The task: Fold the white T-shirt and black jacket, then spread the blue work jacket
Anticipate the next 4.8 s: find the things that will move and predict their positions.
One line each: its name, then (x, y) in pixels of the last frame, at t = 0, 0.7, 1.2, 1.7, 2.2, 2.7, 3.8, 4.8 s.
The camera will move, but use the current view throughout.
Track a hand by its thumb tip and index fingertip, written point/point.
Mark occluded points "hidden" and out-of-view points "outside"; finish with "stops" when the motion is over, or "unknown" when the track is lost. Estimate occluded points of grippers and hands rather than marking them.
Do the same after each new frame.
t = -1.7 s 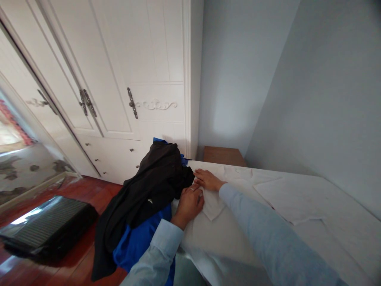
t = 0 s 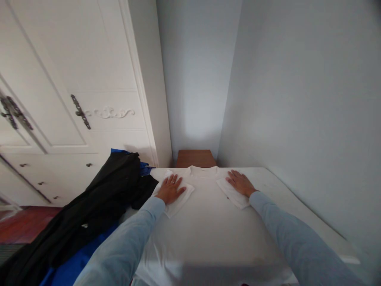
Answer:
white T-shirt: (207, 224) (207, 224) (207, 224) (207, 224) (207, 224) (205, 231) (199, 228) (211, 229)
black jacket: (89, 211) (95, 200) (112, 194) (87, 213) stops
left hand: (185, 188)/(182, 179) (146, 197)/(153, 185) (117, 163)/(119, 157) (113, 174)/(113, 170) (177, 235)/(174, 217) stops

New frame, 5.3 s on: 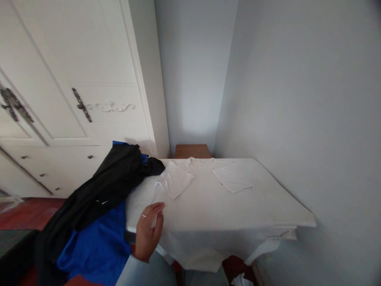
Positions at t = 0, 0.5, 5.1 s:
left hand: (159, 213)/(165, 207) (139, 245)/(137, 244) unknown

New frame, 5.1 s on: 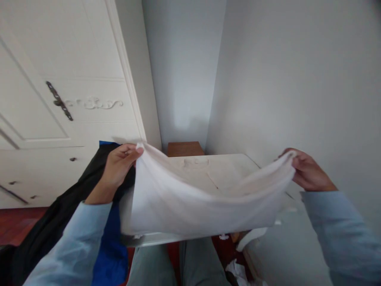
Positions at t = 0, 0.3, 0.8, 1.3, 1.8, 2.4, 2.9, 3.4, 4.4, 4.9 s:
white T-shirt: (205, 207) (197, 183) (196, 181) (194, 180) (194, 180) (196, 186) stops
right hand: (287, 158)/(281, 160) (229, 155)/(231, 157) (233, 173)/(235, 172) (231, 176)/(232, 172) (233, 177)/(236, 174) (245, 188)/(245, 184) (250, 190)/(250, 182) (232, 170)/(236, 170) (232, 153)/(235, 151) (229, 173)/(231, 168)

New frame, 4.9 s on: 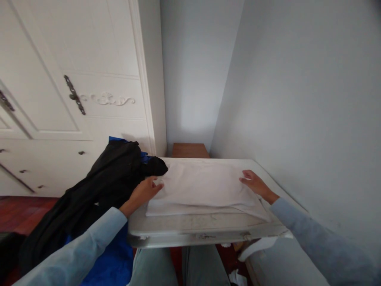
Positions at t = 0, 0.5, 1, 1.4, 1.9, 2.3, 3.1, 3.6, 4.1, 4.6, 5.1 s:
white T-shirt: (204, 188) (204, 191) (210, 195) (210, 196) (209, 196) (201, 196) (199, 200) (202, 197) stops
black jacket: (96, 191) (96, 191) (96, 191) (96, 191) (96, 191) (96, 191) (96, 191) (91, 196) (85, 195) (109, 183) (109, 183)
left hand: (161, 184)/(157, 181) (158, 198)/(154, 191) (154, 204)/(151, 194) (151, 221)/(153, 208) (180, 207)/(179, 191) (184, 210)/(181, 192) (185, 211)/(183, 192) (185, 211)/(183, 193) (185, 211)/(183, 192) (184, 209)/(182, 193) (181, 213)/(179, 191)
right hand: (239, 178)/(240, 173) (258, 209)/(258, 199) (275, 203)/(270, 196) (275, 212)/(272, 198) (244, 194)/(240, 186) (170, 180)/(169, 170) (165, 163)/(165, 162) (154, 171)/(156, 164) (143, 160)/(144, 145) (172, 185)/(166, 177) (234, 179)/(236, 172)

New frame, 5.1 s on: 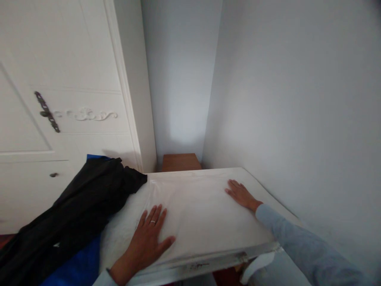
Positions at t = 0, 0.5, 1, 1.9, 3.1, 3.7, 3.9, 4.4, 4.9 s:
white T-shirt: (199, 214) (199, 214) (199, 214) (199, 214) (199, 214) (191, 213) (196, 213) (235, 208) (239, 202)
left hand: (169, 239)/(167, 211) (163, 196)/(158, 187) (160, 196)/(152, 188) (153, 191)/(151, 186) (153, 192)/(154, 188) (173, 239)/(176, 213) (177, 238)/(179, 216) (205, 206)/(205, 192) (227, 216)/(221, 200)
right hand: (226, 190)/(227, 182) (228, 190)/(228, 182) (231, 192)/(232, 183) (216, 186)/(216, 178) (245, 192)/(240, 185) (193, 189)/(191, 182) (202, 189)/(201, 181) (241, 187)/(247, 190) (232, 184)/(232, 178)

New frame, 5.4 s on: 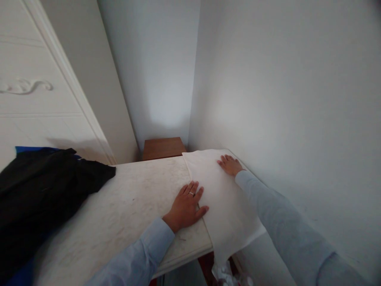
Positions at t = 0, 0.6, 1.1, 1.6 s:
right hand: (218, 161)/(221, 156) (199, 155)/(201, 152) (187, 171)/(190, 163) (264, 214)/(260, 199)

